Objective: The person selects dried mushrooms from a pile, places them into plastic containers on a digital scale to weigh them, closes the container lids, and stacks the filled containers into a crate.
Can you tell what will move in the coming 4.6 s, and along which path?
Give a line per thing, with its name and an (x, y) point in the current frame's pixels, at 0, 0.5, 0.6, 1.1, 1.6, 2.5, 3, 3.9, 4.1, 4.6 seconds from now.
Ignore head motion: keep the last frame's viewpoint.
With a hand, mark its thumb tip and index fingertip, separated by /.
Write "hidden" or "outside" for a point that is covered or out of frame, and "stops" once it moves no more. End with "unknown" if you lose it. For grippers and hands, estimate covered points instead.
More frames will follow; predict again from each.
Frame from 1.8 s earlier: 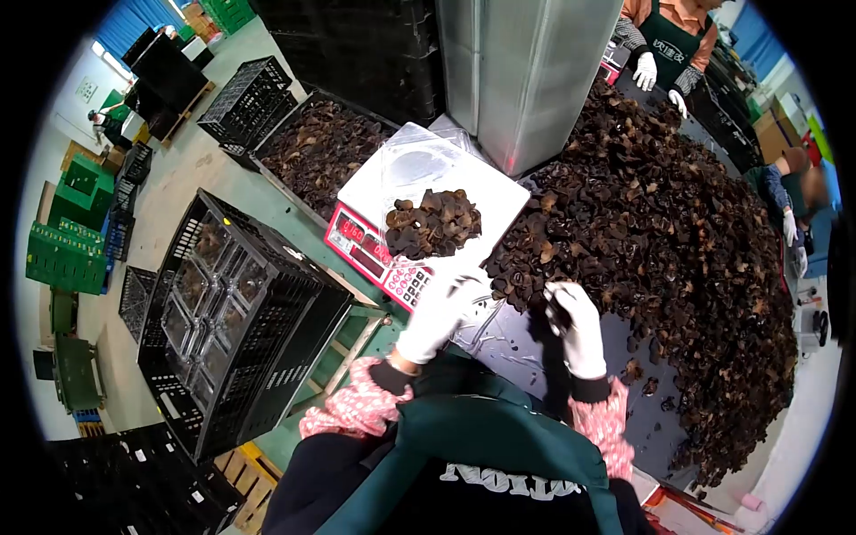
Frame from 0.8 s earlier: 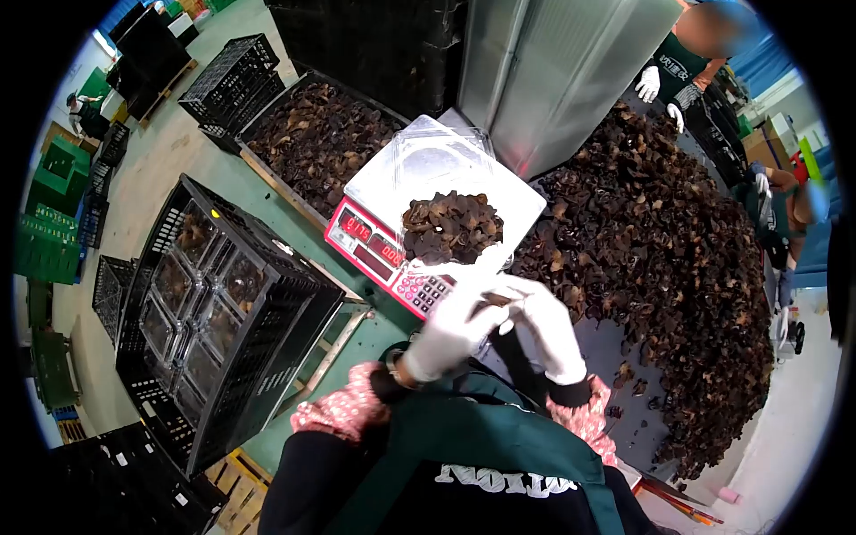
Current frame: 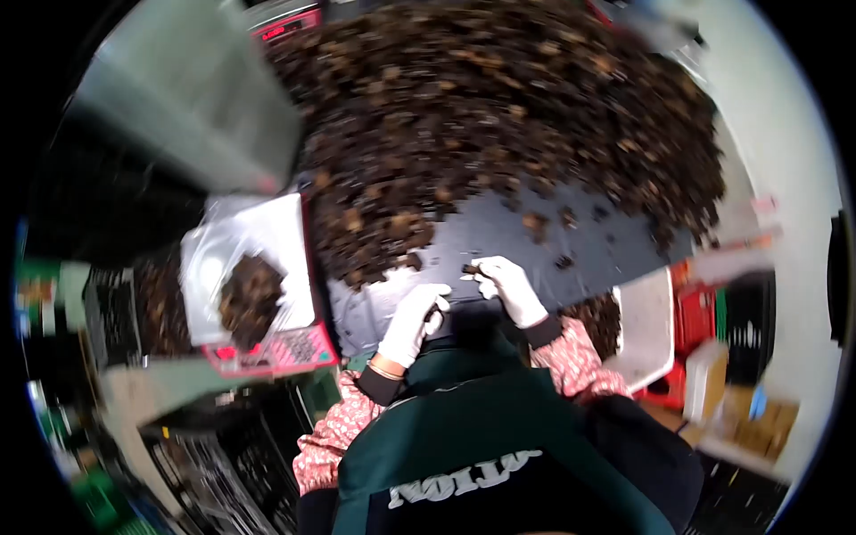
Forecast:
dark dried mushroom piece: hidden hidden hidden hidden hidden (489, 196) (467, 229) (482, 255) (486, 264) hidden
left hand: (433, 292)/(447, 290) (476, 259)/(479, 257) (487, 275)/(488, 265) (517, 327)/(527, 291) (512, 340)/(522, 309) (431, 300)/(435, 284) (436, 267)/(432, 245) (465, 267)/(470, 250) (476, 271)/(482, 256) (460, 200)/(481, 195)
right hand: (485, 264)/(474, 264) (566, 260)/(573, 250) (560, 261)/(566, 252) (547, 244)/(554, 244) (519, 252)/(515, 244) (496, 203)/(485, 178) (470, 238)/(467, 215) (500, 255)/(489, 247) (510, 259)/(504, 245) (622, 333)/(622, 321)

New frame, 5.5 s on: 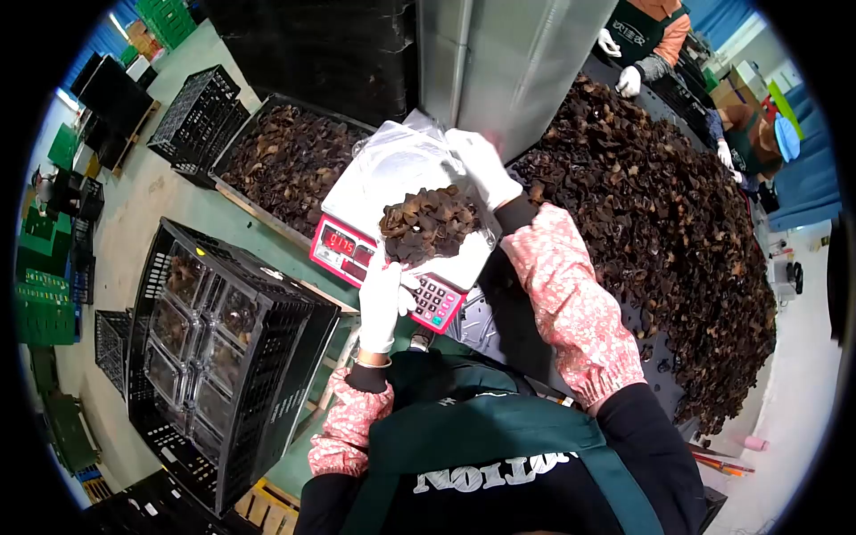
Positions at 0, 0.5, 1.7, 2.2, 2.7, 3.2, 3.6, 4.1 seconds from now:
clear plastic clamshell container: (424, 211) (433, 219) (164, 442) (160, 380) hidden hidden hidden hidden
clear plastic clamshell container: hidden hidden hidden hidden hidden hidden outside (401, 130)
left hand: (392, 265)/(384, 242) (389, 268)/(382, 244) (157, 465)/(156, 462) (129, 386)/(132, 399) outside outside outside (420, 210)/(409, 211)
right hand: (447, 138)/(448, 134) (490, 235)/(484, 243) (314, 422)/(295, 408) (364, 359)/(353, 350) (495, 350)/(493, 337) (567, 383)/(563, 375) (597, 377)/(592, 374) (588, 350)/(589, 342)

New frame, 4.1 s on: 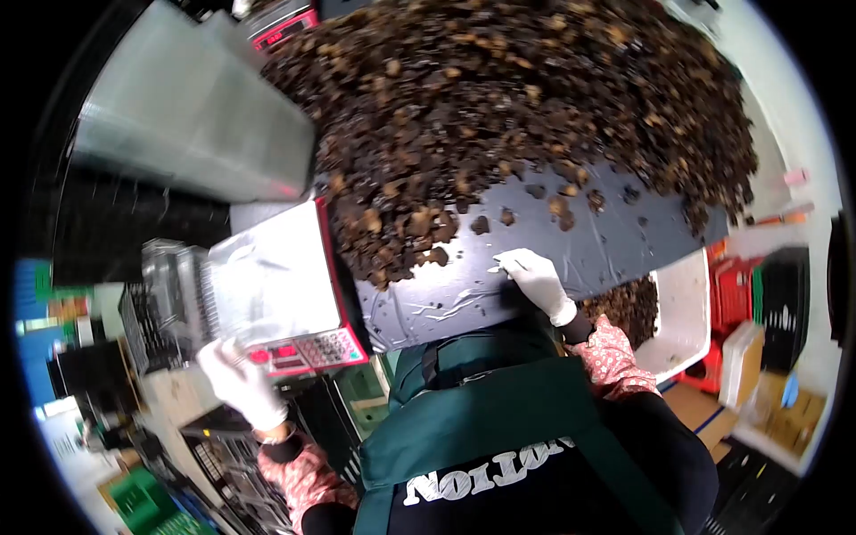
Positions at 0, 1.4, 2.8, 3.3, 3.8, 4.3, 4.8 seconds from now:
clear plastic clamshell container: (185, 297) (263, 301) stops
handful of dried mushrooms: hidden (432, 161) (278, 308) stops
left hand: (227, 340)/(224, 345) (330, 275)/(322, 268) (264, 341)/(237, 331) (413, 254)/(403, 239) (382, 271)/(384, 264) (383, 259)/(380, 246) (387, 258)/(386, 253)
right hand: (505, 266)/(500, 257) (402, 122)/(396, 112) (440, 186)/(440, 153) (423, 197)/(398, 184) (416, 191)/(411, 183) (504, 198)/(505, 188) (565, 265)/(585, 233)

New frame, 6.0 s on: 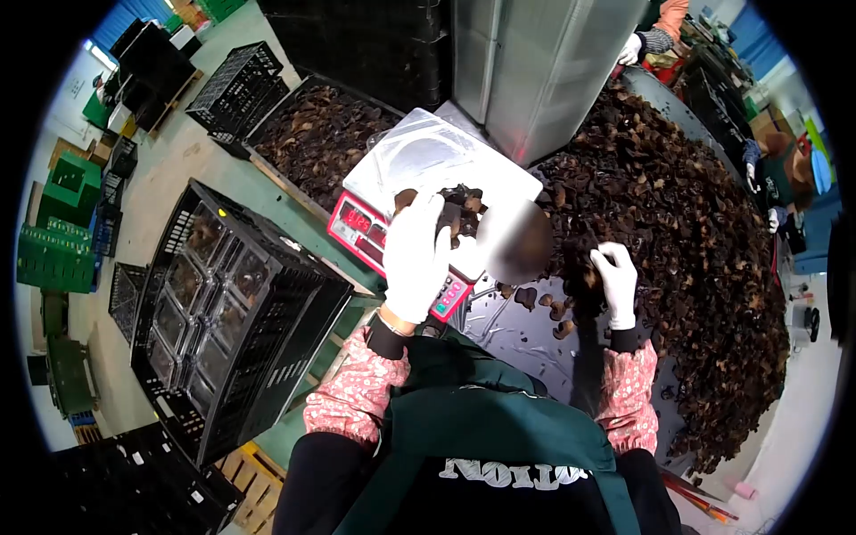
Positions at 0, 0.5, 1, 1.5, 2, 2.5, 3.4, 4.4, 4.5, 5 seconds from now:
left hand: (443, 230)/(439, 200) (452, 241)/(406, 184) (466, 237)/(440, 179) (459, 235)/(442, 185) (388, 254)/(386, 231) (387, 258)/(390, 238) (494, 318)/(502, 311) (422, 189)/(421, 177) (420, 184)/(422, 169) (513, 297)/(517, 281)
right hand: (594, 255)/(599, 253) (448, 212)/(445, 191) (485, 172)/(482, 159) (581, 258)/(584, 249) (468, 192)/(468, 152) (469, 189)/(469, 177) (579, 281)/(585, 265) (533, 262)/(539, 240) (578, 287)/(576, 277) (530, 301)/(537, 283)

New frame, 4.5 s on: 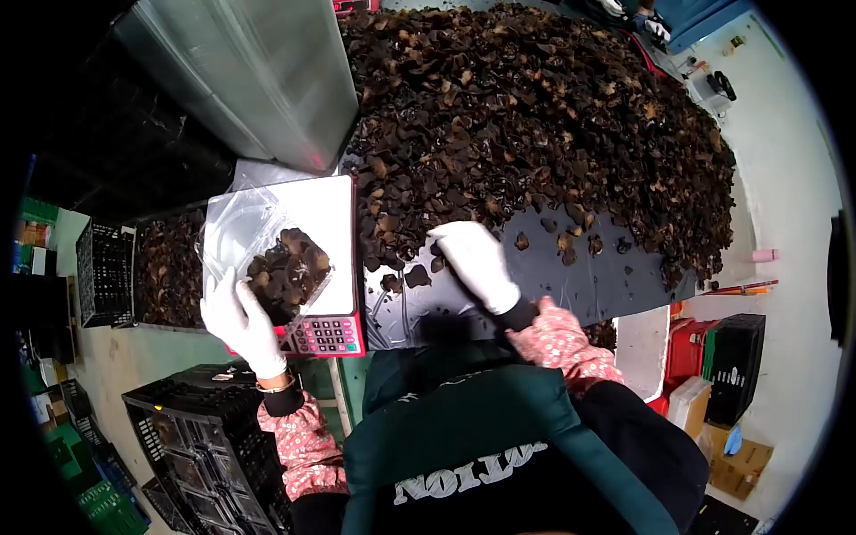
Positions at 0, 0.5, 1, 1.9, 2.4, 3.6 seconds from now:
dark dried mushroom piece: hidden (412, 278) (304, 233) hidden hidden hidden
dark dried mushroom piece: hidden hidden hidden (375, 323) (263, 259) hidden
left hand: (239, 284)/(231, 270) (400, 292)/(392, 277) (405, 297)/(398, 288) (373, 340)/(358, 324) (197, 328)/(194, 317) (266, 331)/(261, 313)
right hand: (445, 245)/(436, 236) (417, 284)/(410, 264) (308, 244)/(296, 222) (375, 314)/(370, 307) (260, 266)/(254, 244) (331, 254)/(338, 272)

